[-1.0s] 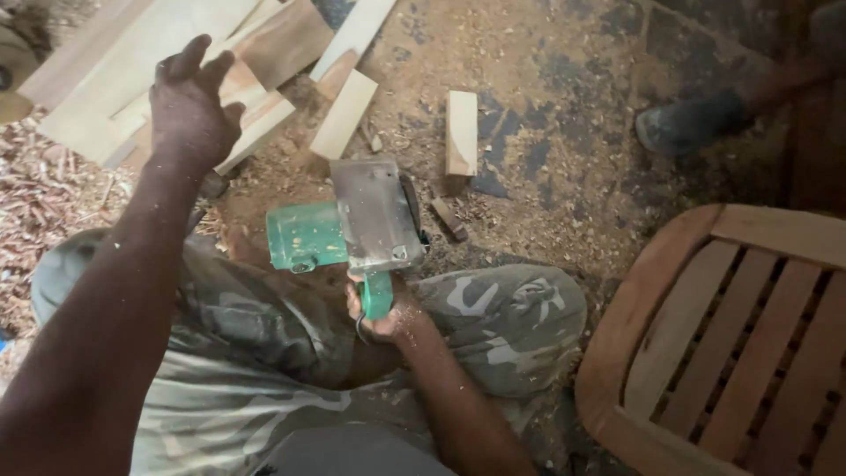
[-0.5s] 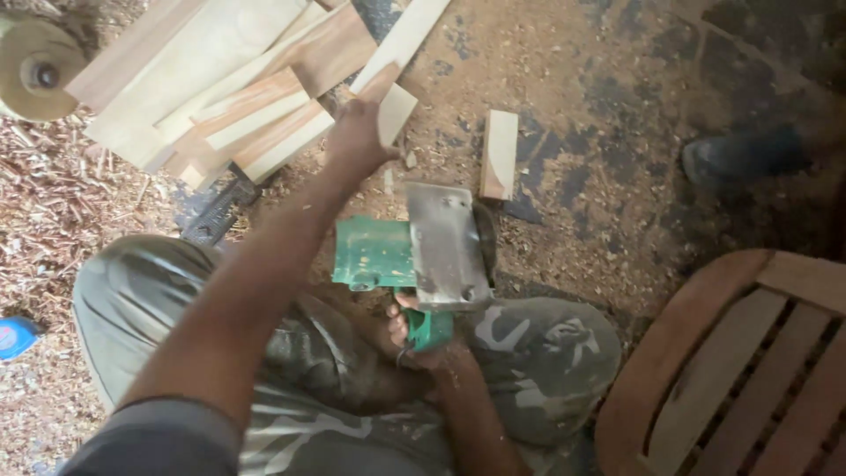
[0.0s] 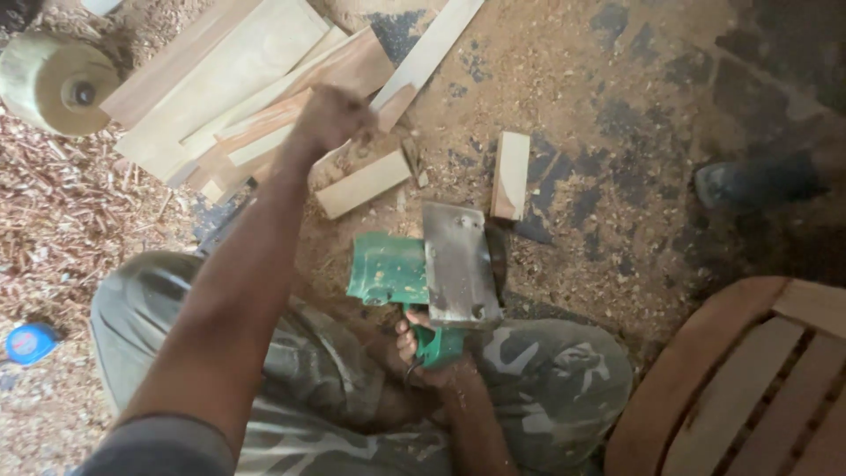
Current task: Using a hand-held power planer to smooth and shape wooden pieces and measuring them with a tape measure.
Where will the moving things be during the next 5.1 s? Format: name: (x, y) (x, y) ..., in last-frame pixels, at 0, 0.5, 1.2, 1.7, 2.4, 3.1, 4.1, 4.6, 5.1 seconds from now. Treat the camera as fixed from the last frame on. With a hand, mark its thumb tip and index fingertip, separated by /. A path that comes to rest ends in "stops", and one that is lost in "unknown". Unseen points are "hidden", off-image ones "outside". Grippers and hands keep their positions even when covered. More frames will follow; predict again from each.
green hand-held power saw: (434, 271) (420, 287) (381, 261) (384, 266) (381, 269) (378, 272) (397, 277) (389, 248) (442, 224)
pale wooden plank with reddish grain: (423, 59) (441, 50) (451, 181) (454, 186) (451, 193) (451, 207) (403, 248) (344, 134) (292, 131)
left hand: (376, 123)/(369, 126) (416, 99)/(401, 71) (394, 206)/(410, 182) (398, 212)/(410, 186) (394, 231)/(406, 203) (391, 238)/(406, 212) (393, 280)/(413, 248) (336, 175)/(308, 116) (239, 110)/(294, 110)
right hand: (414, 313)/(408, 326) (420, 322)/(404, 331) (394, 294)/(377, 307) (404, 290)/(383, 308) (396, 295)/(381, 308) (396, 296)/(376, 309) (416, 307)/(385, 321) (408, 293)/(381, 307) (460, 282)/(443, 275)

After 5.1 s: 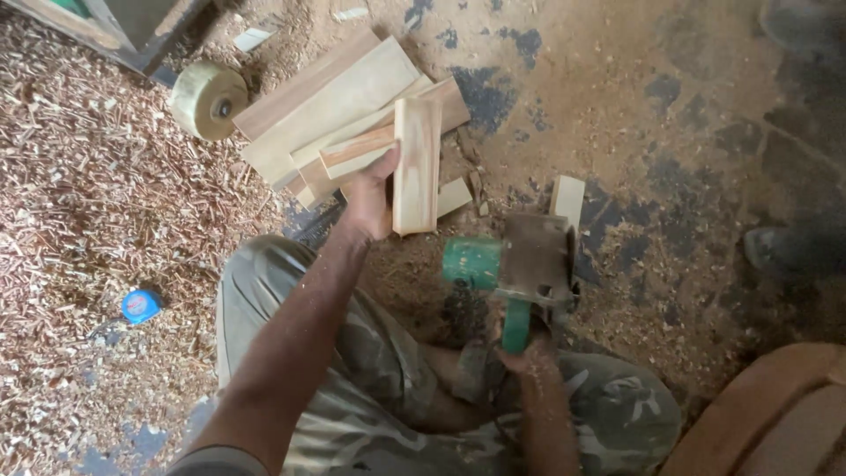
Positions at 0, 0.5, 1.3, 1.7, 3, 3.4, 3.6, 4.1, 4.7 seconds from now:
green hand-held power saw: (516, 267) (544, 147) (557, 142) stops
pale wooden plank with reddish grain: (415, 165) (397, 130) (417, 136) (424, 151) (470, 229) (479, 259) (486, 259) (487, 253) (491, 260)
short orange and cream striped board: (357, 151) (357, 151) (357, 151) (357, 151) (357, 151) (357, 151) (411, 131) (408, 174) (408, 174)
left hand: (391, 144)/(424, 149) (360, 107)/(407, 91) (380, 114)/(428, 101) (391, 128)/(436, 116) (473, 224)/(469, 192) (424, 136)/(420, 142) (408, 128)/(395, 121) (413, 140)/(400, 127) (434, 145)/(418, 129)
right hand: (524, 324)/(507, 315) (562, 171)/(551, 169) unknown

